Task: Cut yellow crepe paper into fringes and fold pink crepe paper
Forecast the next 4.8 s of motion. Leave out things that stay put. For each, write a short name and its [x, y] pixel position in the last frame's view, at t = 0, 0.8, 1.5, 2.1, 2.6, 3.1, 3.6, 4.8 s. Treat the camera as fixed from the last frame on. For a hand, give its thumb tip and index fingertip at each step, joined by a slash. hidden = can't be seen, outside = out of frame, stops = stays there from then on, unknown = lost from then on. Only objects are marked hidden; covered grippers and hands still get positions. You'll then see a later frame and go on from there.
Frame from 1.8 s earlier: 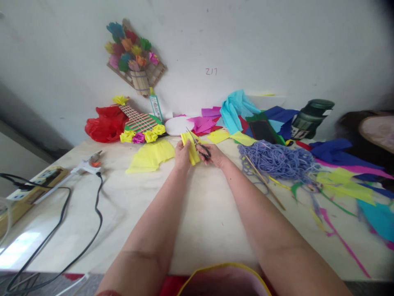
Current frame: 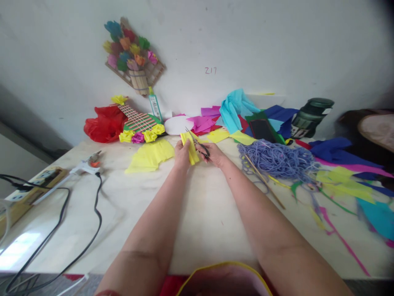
black-handled scissors: [198, 144] [199, 144] [199, 145] [199, 145] [199, 144] [199, 145] [206, 140] [217, 147]
right hand: [196, 146]/[197, 151] [196, 145]/[197, 151] [196, 146]/[197, 150] [195, 147]/[195, 150] [196, 146]/[197, 150] [195, 147]/[197, 150] [202, 141]/[202, 142] [197, 147]/[198, 151]

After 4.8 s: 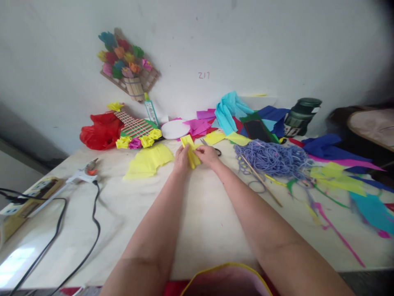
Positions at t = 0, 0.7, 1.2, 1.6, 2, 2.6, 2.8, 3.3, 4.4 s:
folded yellow crepe paper: [190, 151] [192, 149] [192, 147] [191, 148] [191, 148] [192, 146] [194, 144] [192, 144] [197, 146]
right hand: [194, 150]/[195, 154] [197, 149]/[197, 153] [201, 147]/[200, 150] [199, 146]/[200, 148] [202, 145]/[202, 147] [206, 143]/[205, 145] [208, 142]/[207, 144] [207, 143]/[207, 145] [211, 142]/[210, 143]

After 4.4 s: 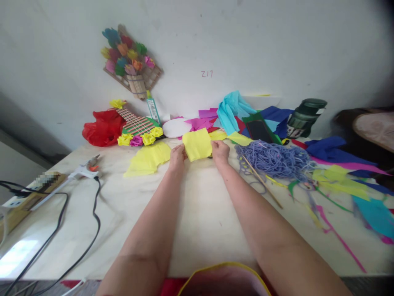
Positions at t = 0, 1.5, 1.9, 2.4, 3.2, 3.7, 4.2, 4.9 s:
black-handled scissors: [211, 155] [211, 155] [211, 155] [211, 155] [211, 155] [211, 155] [211, 155] [207, 148]
folded yellow crepe paper: [198, 145] [205, 143] [205, 143] [211, 142] [202, 155] [199, 164] [198, 164] [203, 167]
yellow crepe paper piece: hidden [164, 136] [158, 152] stops
left hand: [186, 145]/[189, 146] [160, 146]/[165, 148] [151, 152]/[152, 150] [178, 148]/[176, 143] [185, 154]/[186, 153] [185, 154]/[187, 150] [188, 150]/[188, 151] [188, 150]/[189, 151]
right hand: [212, 141]/[211, 143] [217, 142]/[215, 144] [218, 143]/[216, 144] [220, 142]/[217, 143] [212, 145]/[215, 146] [204, 154]/[205, 155] [205, 152]/[208, 156] [212, 152]/[214, 149]

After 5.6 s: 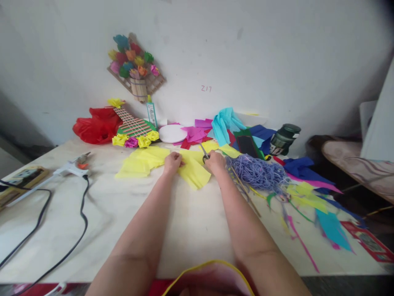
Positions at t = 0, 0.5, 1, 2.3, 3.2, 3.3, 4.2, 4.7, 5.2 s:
black-handled scissors: [206, 155] [215, 153] [217, 158] [217, 158] hidden hidden hidden hidden hidden
flat yellow crepe paper sheet: [191, 154] [191, 154] [194, 152] [192, 143] [195, 153] [196, 153] [200, 153] [198, 152] [194, 154]
left hand: [182, 157]/[181, 157] [181, 155]/[180, 155] [182, 152]/[179, 154] [179, 146]/[186, 148] [187, 155]/[189, 151] [187, 155]/[189, 152] [186, 155]/[187, 154] [181, 151]/[182, 153] [180, 152]/[180, 156]
right hand: [208, 159]/[209, 156] [207, 154]/[208, 157] [198, 156]/[200, 153] [190, 156]/[184, 152] [205, 150]/[207, 144] [206, 149]/[207, 144] [208, 151]/[211, 143] [209, 149]/[209, 150] [211, 149]/[208, 152]

